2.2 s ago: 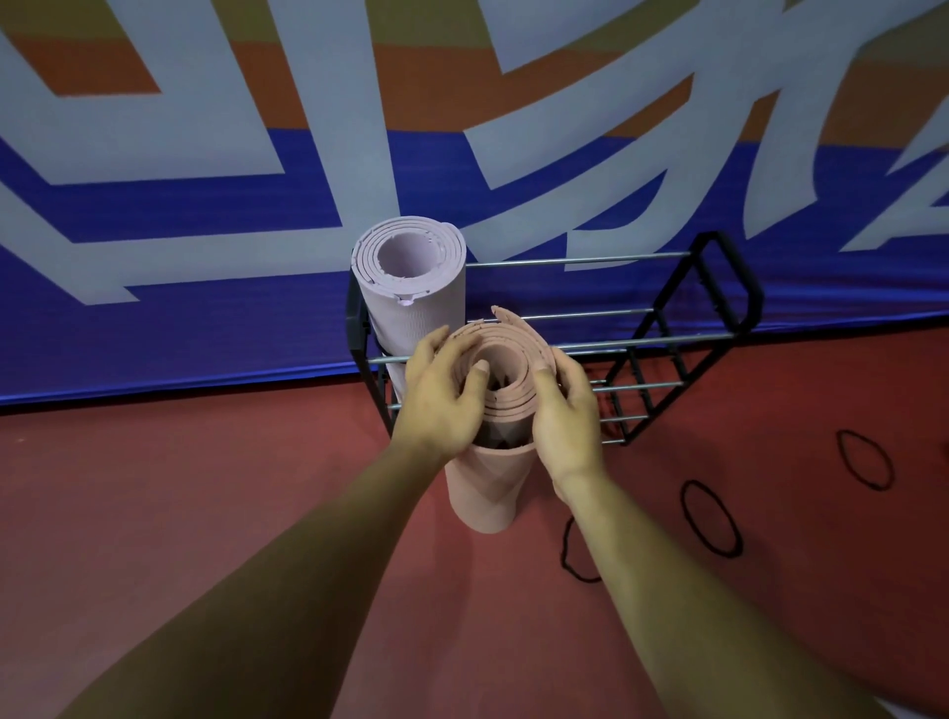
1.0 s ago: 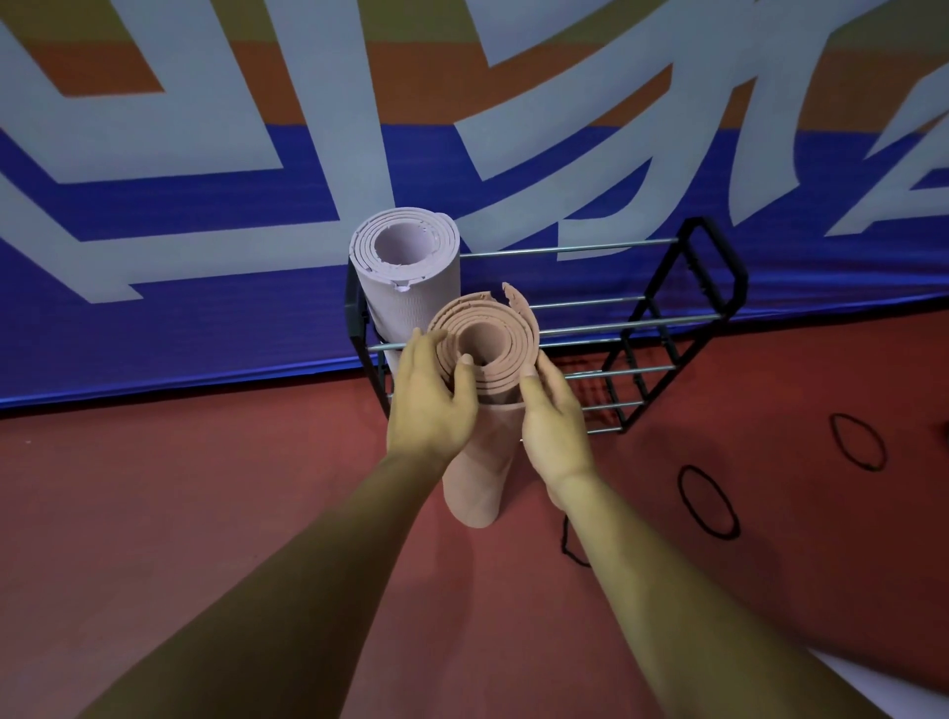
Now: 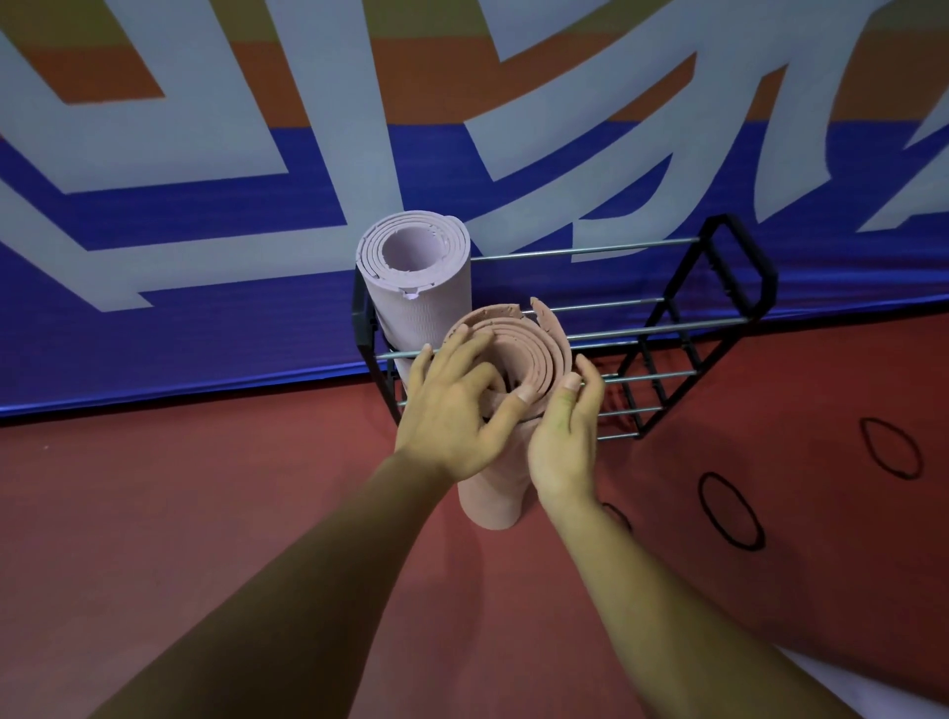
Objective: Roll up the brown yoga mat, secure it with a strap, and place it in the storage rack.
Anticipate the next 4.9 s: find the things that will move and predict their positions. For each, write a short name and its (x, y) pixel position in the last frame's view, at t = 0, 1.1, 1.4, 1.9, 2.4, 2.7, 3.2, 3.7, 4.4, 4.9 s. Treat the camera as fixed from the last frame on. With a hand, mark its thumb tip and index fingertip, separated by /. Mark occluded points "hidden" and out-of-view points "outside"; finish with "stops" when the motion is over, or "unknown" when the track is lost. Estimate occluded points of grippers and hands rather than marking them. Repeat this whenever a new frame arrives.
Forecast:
brown yoga mat: (501, 427) (489, 431) (489, 431) (489, 442) stops
black elastic strap: (614, 519) (614, 519) (614, 519) (614, 519) (614, 519) (614, 519) (606, 541) (623, 541) (589, 410) (500, 410)
left hand: (519, 390)/(498, 399) (523, 424)/(500, 384) (519, 419)/(502, 385) (589, 429)/(577, 393) (687, 518)/(667, 496) (623, 546)/(610, 527) (603, 528)/(579, 517) (604, 522)/(599, 516) (569, 362)/(562, 384) (453, 351)/(450, 360)
right hand: (575, 376)/(576, 357) (552, 406)/(558, 377) (555, 410)/(561, 377) (614, 420)/(613, 385) (720, 527)/(726, 500) (652, 559)/(658, 534) (625, 542)/(639, 537) (650, 530)/(652, 534) (606, 376)/(597, 389) (562, 371)/(557, 383)

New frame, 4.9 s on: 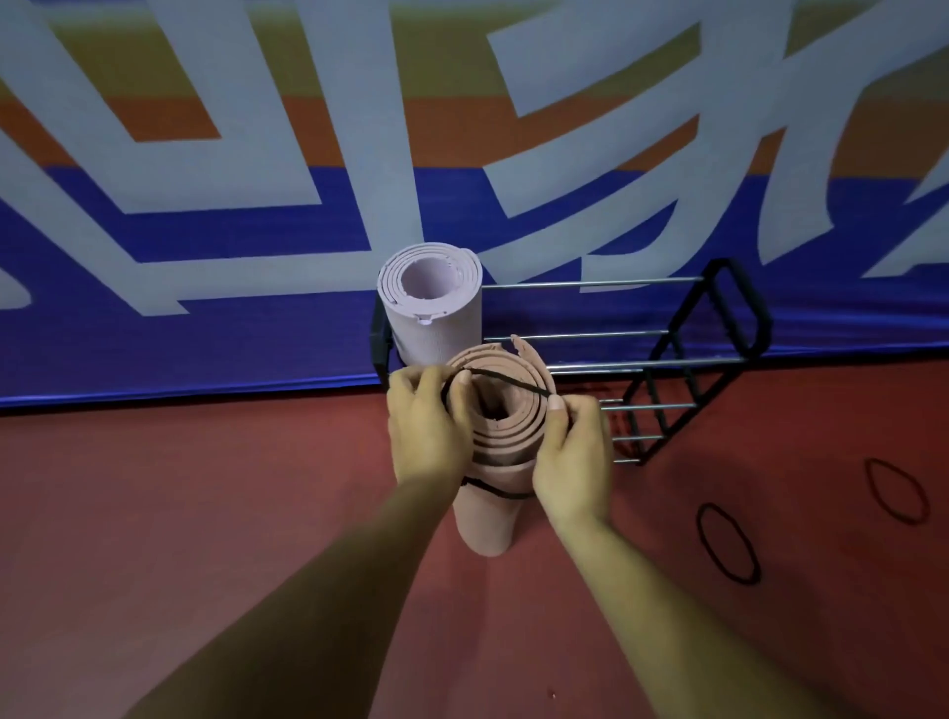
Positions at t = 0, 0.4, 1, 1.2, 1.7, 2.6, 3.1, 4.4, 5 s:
black elastic strap: (498, 433) (492, 429) (488, 431) (484, 430) (478, 421) (490, 430) (487, 428) (477, 437) (460, 455)
left hand: (459, 377)/(456, 384) (448, 376)/(445, 398) (445, 368)/(436, 392) (436, 359)/(425, 385) (449, 350)/(443, 367) (472, 343)/(463, 360) (482, 345)/(471, 369) (473, 348)/(463, 369) (419, 395)/(420, 388)
right hand: (557, 401)/(552, 412) (549, 403)/(550, 410) (558, 387)/(554, 406) (562, 377)/(560, 403) (515, 377)/(521, 389) (536, 357)/(540, 382) (533, 357)/(535, 387) (530, 372)/(520, 374) (521, 415)/(525, 390)

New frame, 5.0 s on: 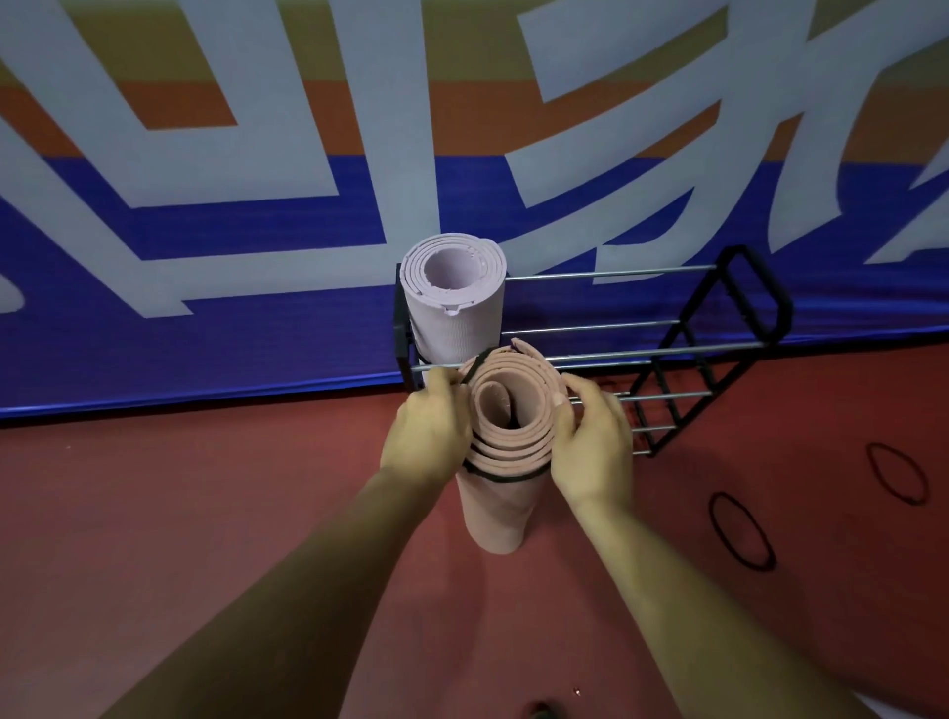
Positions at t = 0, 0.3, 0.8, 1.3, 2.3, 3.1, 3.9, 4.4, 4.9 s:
brown yoga mat: (504, 460) (502, 457) (500, 460) (473, 467) (492, 458) (497, 454) (515, 456) (505, 459) (518, 483)
black elastic strap: (501, 445) (485, 443) (480, 435) (440, 435) (462, 446) (497, 460) (534, 464) (507, 479) (522, 486)
left hand: (458, 385)/(456, 378) (462, 401)/(476, 390) (459, 402)/(463, 384) (422, 406)/(415, 402) (434, 414)/(439, 412) (436, 391)/(457, 370) (543, 447)/(473, 378) (538, 453)/(445, 382) (542, 473)/(472, 377)
right hand: (563, 402)/(564, 377) (509, 438)/(516, 425) (496, 460)/(519, 436) (476, 460)/(470, 440) (498, 477)/(493, 474) (572, 434)/(572, 423) (573, 438)/(559, 448) (539, 440)/(550, 391) (522, 468)/(557, 366)

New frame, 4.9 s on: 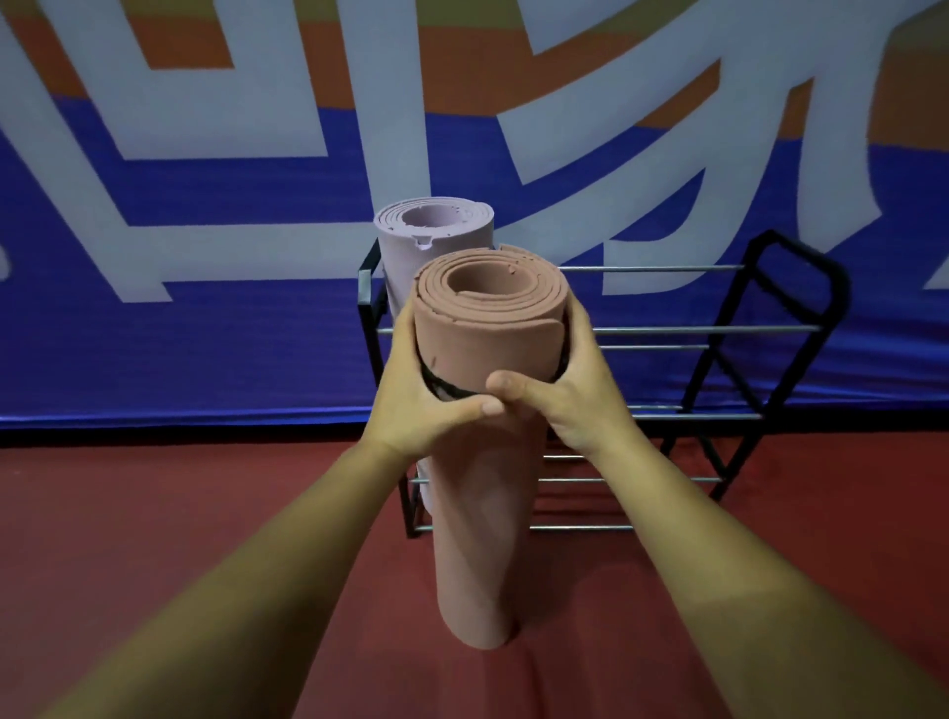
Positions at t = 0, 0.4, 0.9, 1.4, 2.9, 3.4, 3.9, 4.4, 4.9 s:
brown yoga mat: (485, 437) (476, 476) (480, 486) (483, 487) (487, 470) (482, 477) (493, 376) outside outside
black elastic strap: (477, 394) (476, 434) (478, 468) (482, 477) (490, 507) (484, 503) (497, 438) outside outside
left hand: (511, 389)/(435, 295) (474, 401)/(420, 316) (479, 439)/(420, 361) (488, 434)/(426, 358) (494, 469)/(438, 389) (462, 387)/(422, 327) (512, 254)/(432, 200) unknown
right hand: (483, 384)/(542, 283) (482, 411)/(529, 324) (479, 431)/(529, 345) (491, 449)/(552, 364) (493, 471)/(534, 390) (517, 378)/(538, 331) (508, 270)/(560, 244) unknown

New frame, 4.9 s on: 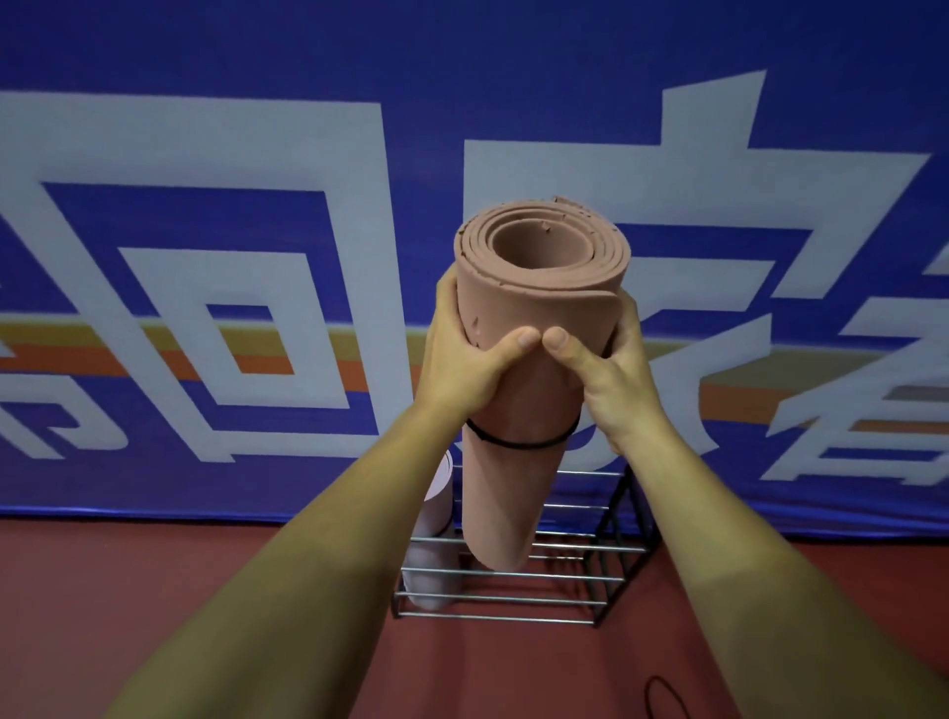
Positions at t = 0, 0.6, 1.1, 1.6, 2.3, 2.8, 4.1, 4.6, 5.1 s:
brown yoga mat: (522, 397) (517, 386) (514, 388) (511, 401) (508, 430) (500, 442) (494, 529) (488, 534) (479, 511)
black elastic strap: (520, 443) (501, 399) (497, 409) (496, 429) (492, 459) (485, 469) hidden (479, 554) (481, 550)
left hand: (541, 318)/(476, 267) (506, 297)/(462, 259) (503, 314)/(459, 280) (500, 325)/(456, 285) (497, 351)/(459, 308) (485, 395)/(445, 346) (463, 464)/(469, 445) (466, 471)/(464, 447) (498, 464)/(498, 437)
right hand: (543, 332)/(586, 277) (515, 310)/(550, 280) (508, 329)/(546, 292) (509, 341)/(549, 304) (501, 366)/(539, 326) (493, 383)/(516, 356) (504, 469)/(514, 452) (499, 471)/(512, 450) (516, 486)/(534, 459)

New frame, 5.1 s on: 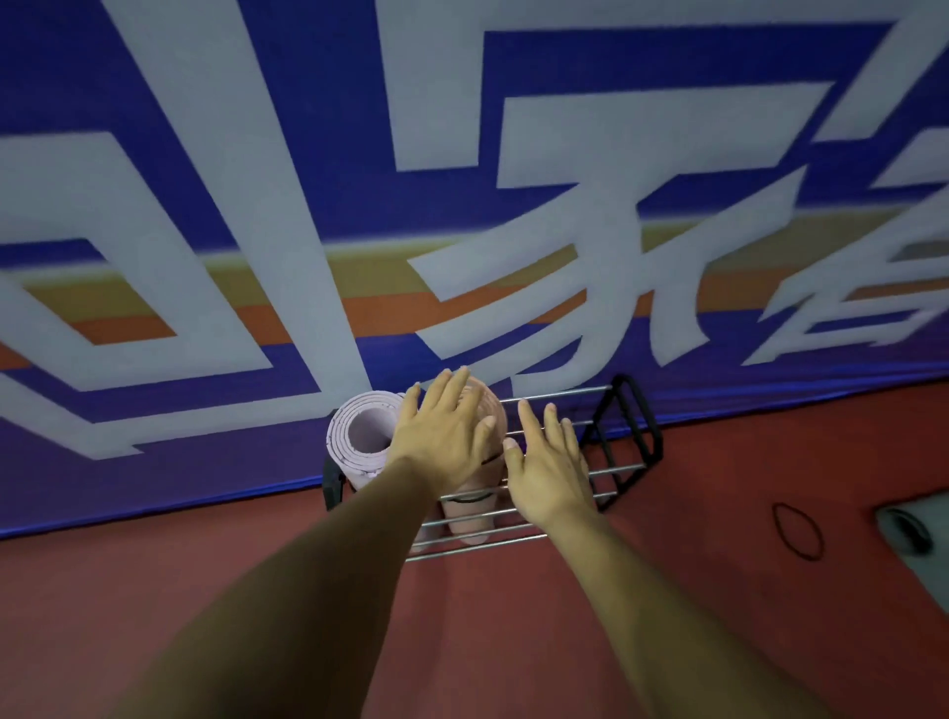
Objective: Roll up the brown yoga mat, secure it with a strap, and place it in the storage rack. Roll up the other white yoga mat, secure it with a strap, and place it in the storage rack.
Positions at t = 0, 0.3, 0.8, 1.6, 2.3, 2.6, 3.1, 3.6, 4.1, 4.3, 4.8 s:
left hand: (485, 415)/(476, 378) (603, 500)/(575, 432) unknown
right hand: (511, 437)/(526, 398) (614, 528)/(634, 448) unknown

